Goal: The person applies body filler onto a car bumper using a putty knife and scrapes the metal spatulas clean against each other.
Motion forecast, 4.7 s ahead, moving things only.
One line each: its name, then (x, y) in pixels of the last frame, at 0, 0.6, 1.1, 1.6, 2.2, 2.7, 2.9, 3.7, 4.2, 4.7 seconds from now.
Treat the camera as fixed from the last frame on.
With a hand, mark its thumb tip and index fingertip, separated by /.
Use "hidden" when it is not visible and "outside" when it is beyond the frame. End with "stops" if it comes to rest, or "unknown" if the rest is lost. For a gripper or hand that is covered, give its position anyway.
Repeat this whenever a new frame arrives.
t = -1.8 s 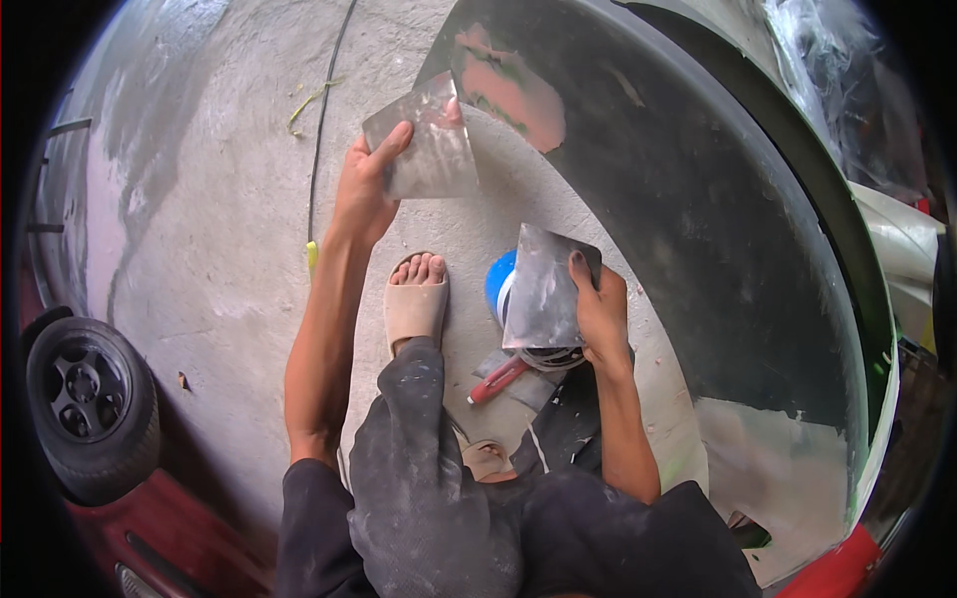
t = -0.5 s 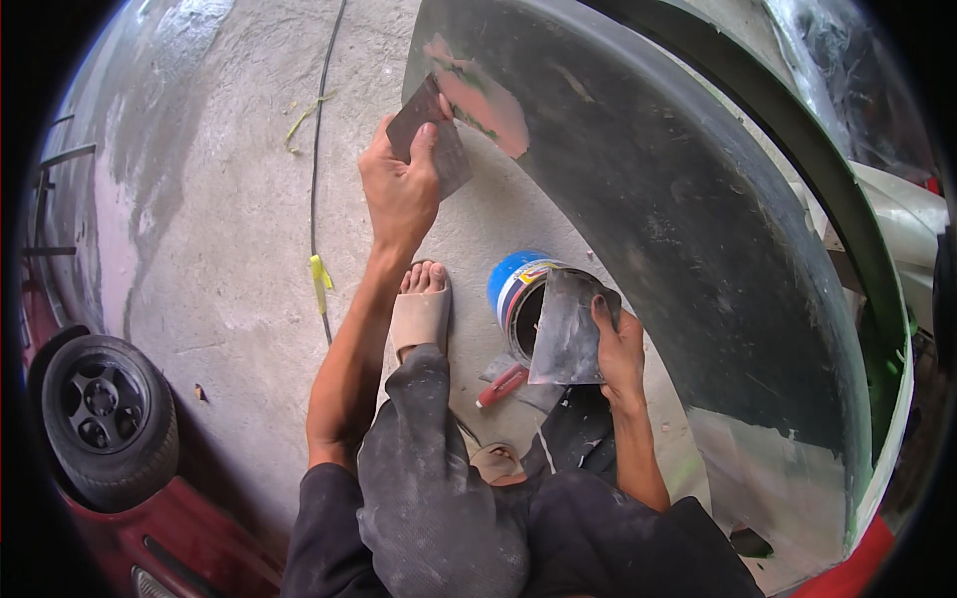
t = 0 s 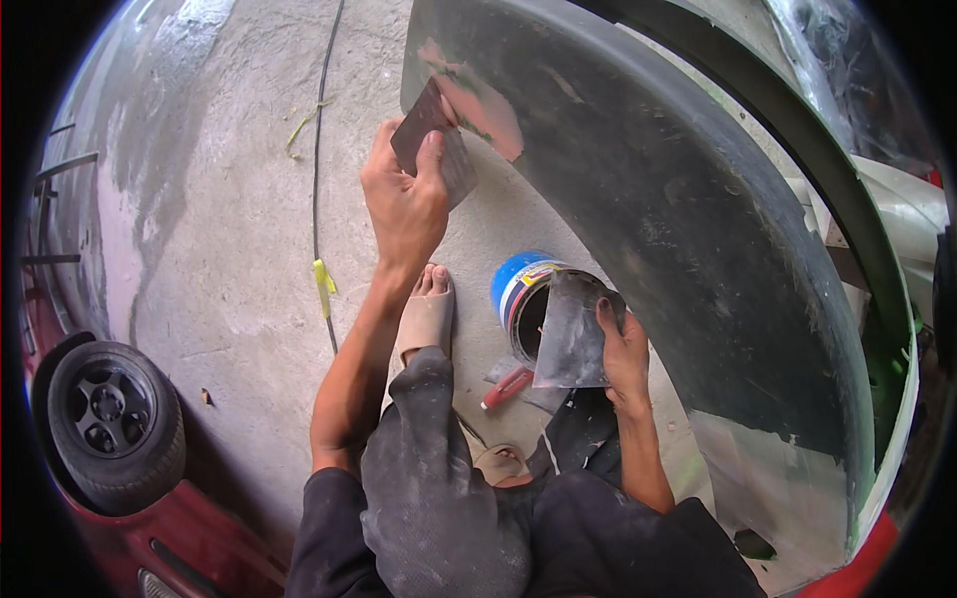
metal spatula with pink filler on its edge: (435, 142) (444, 142) (451, 146) (487, 171) (425, 202) (416, 141) (441, 139) (485, 145) (505, 159) (495, 211)
metal spatula with grey-white smears: (577, 332) (578, 334) (578, 334) (581, 336) (598, 332) (594, 333) (591, 336) (600, 340) stops
left hand: (434, 138)/(441, 130) (452, 154)/(459, 134) (465, 167)/(468, 127) (497, 192)/(505, 149) (408, 195)/(421, 184) (401, 133)/(412, 124) (415, 135)/(433, 118) (453, 141)/(470, 110) (475, 151)/(496, 121) (466, 208)/(497, 188)
right hand: (604, 303)/(596, 301) (607, 313)/(608, 299) (610, 312)/(613, 298) (610, 313)/(608, 298) (628, 306)/(619, 303) (621, 304)/(605, 310) (619, 303)/(602, 314) (628, 311)/(614, 314) (626, 310)/(613, 314) (633, 308)/(619, 305)

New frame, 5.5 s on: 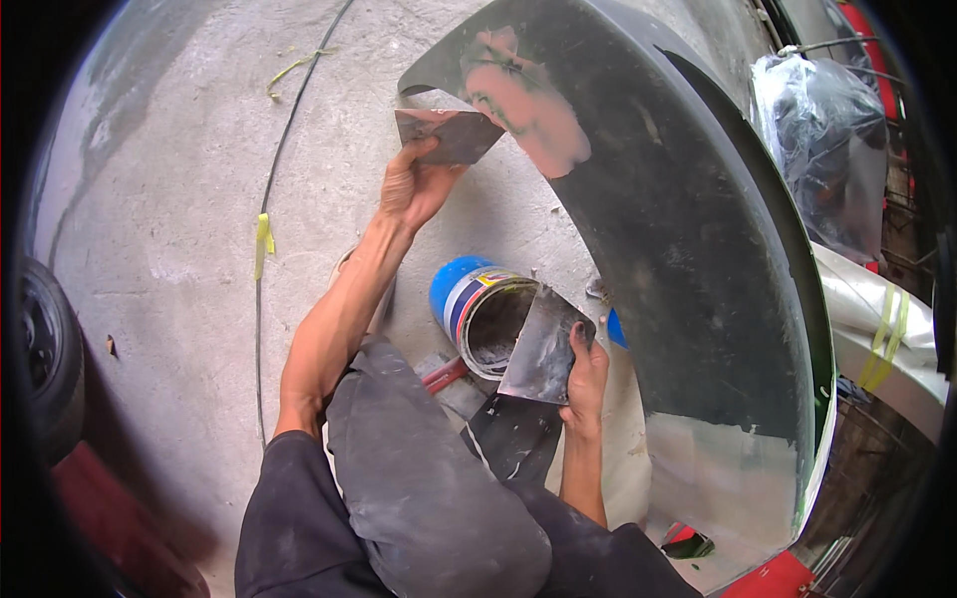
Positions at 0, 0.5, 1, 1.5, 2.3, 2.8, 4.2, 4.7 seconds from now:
metal spatula with pink filler on its edge: (447, 135) (460, 134) (469, 128) (486, 144) (457, 198) (358, 254) (409, 259) (365, 219)
metal spatula with grey-white smears: (546, 348) (544, 350) (543, 349) (540, 347) (533, 332) (452, 220) (457, 244) (489, 253)
left hand: (437, 143)/(441, 115) (447, 141)/(457, 113) (445, 129)/(461, 101) (465, 143)/(486, 119) (433, 196)/(455, 166) (350, 266)/(353, 243) (373, 286)/(404, 261) (351, 188)/(371, 177)
right hand: (579, 326)/(566, 317) (578, 328)/(560, 325) (579, 326)/(558, 330) (575, 325)/(555, 330) (567, 315)/(557, 304) (503, 190)/(475, 211) (488, 201)/(480, 235) (520, 223)/(504, 230)

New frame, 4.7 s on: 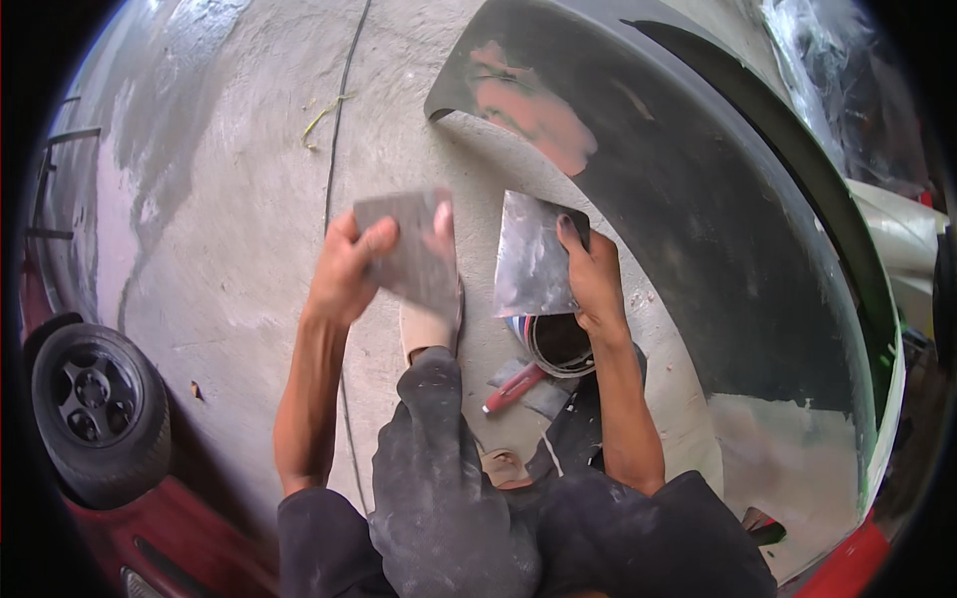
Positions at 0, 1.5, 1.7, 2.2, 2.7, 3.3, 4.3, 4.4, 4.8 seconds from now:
metal spatula with pink filler on its edge: (410, 248) (460, 131) (462, 130) (478, 129) (494, 137) (517, 150) (446, 193) (442, 155) (443, 132)
metal spatula with grey-white smears: (538, 256) (582, 325) (580, 326) (581, 327) (581, 328) hidden (589, 327) stops
left hand: (390, 224)/(408, 209) (465, 131)/(466, 118) (470, 133)/(474, 120) (486, 139)/(489, 108) (500, 152)/(501, 109) (520, 173)/(527, 121) (438, 183)/(447, 180) (428, 142)/(438, 146) (441, 115)/(448, 118)
right hand: (561, 222)/(549, 231) (607, 297)/(599, 294) (604, 302)/(598, 296) (603, 304)/(599, 295) (609, 301)/(598, 303) unknown

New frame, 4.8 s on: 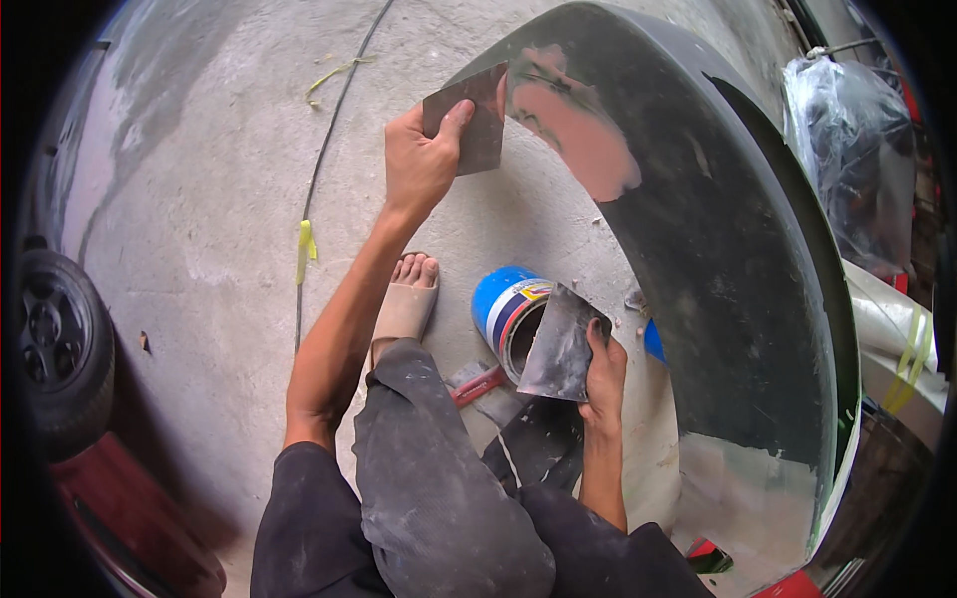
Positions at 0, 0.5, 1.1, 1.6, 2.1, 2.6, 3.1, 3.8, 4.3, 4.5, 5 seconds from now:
metal spatula with pink filler on its edge: (468, 121) (500, 107) (518, 117) (554, 135) (627, 239) (462, 139) (483, 116) (520, 126) (576, 174) (615, 225) (461, 93)
left hand: (472, 104)/(476, 108) (510, 109)/(512, 108) (531, 124)/(530, 130) (559, 157)/(578, 109) (581, 253)/(627, 209) (463, 130)/(463, 131) (488, 110)/(487, 106) (531, 140)/(532, 143) (560, 202)/(590, 142) (589, 248)/(635, 202) (465, 80)/(465, 84)

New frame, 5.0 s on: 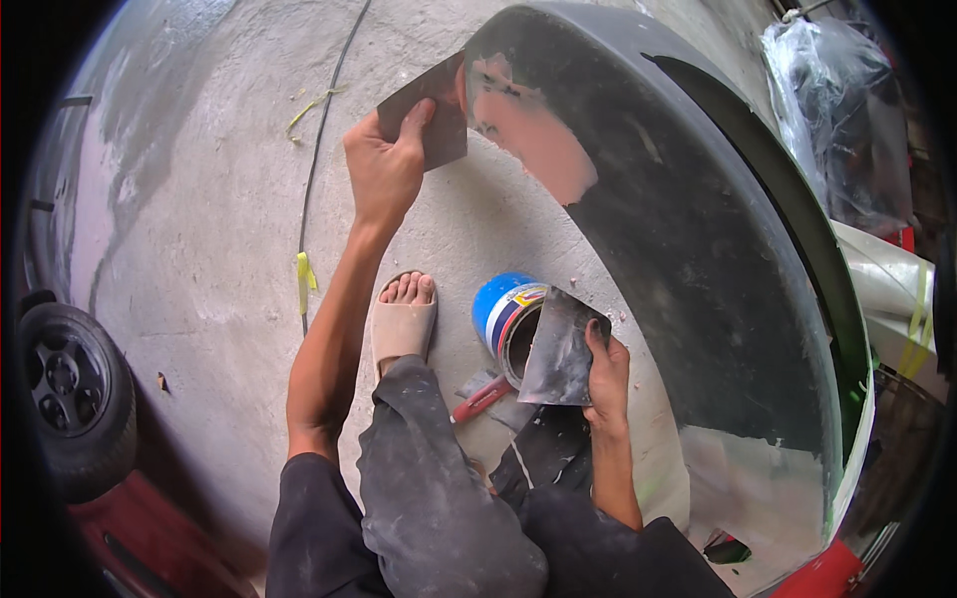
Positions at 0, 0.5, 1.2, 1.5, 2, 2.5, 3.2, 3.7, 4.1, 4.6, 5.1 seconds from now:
metal spatula with pink filler on its edge: (428, 115) (464, 102) (476, 204) (425, 150) (446, 131) (463, 116) (580, 198) (432, 178) (447, 143) (502, 182) (440, 155)
left hand: (429, 103)/(432, 105) (465, 104)/(471, 89) (473, 204)/(479, 170) (419, 139)/(421, 142) (446, 118)/(447, 119) (476, 123)/(476, 117) (564, 230)/(594, 153) (427, 162)/(428, 164) (449, 136)/(449, 134) (507, 196)/(514, 160) (441, 146)/(439, 140)

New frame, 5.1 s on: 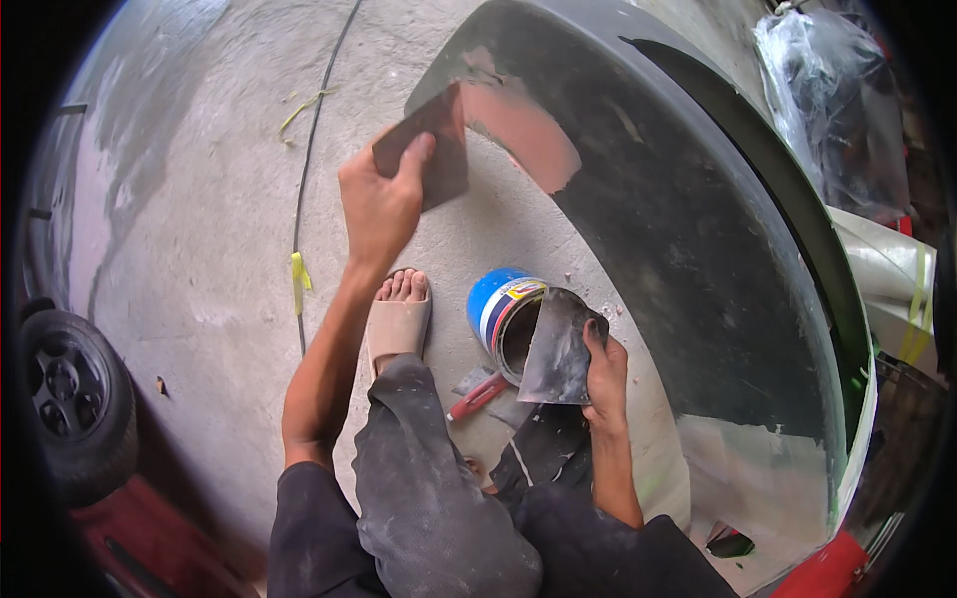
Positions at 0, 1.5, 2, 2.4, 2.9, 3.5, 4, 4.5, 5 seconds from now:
metal spatula with pink filler on its edge: (428, 149) (423, 122) (489, 117) (535, 240) (450, 123) (532, 207) (454, 163) (469, 149) (500, 167)
metal spatula with grey-white smears: (561, 348) (557, 349) (544, 360) (557, 353) (553, 357) (552, 355) (562, 350) stops
left hand: (428, 140)/(427, 135) (426, 105)/(426, 109) (499, 132)/(505, 103) (531, 250)/(553, 205) (457, 132)/(461, 125) (532, 234)/(553, 180) (429, 167)/(435, 153) (450, 155)/(453, 131) (478, 170)/(491, 144)
right hand: (590, 325)/(575, 319) (588, 324)/(565, 330) (576, 332)/(556, 336) (586, 329)/(566, 335) (581, 331)/(562, 336) (578, 327)/(559, 328) (593, 324)/(572, 328) (599, 326)/(579, 336) (600, 327)/(581, 335)

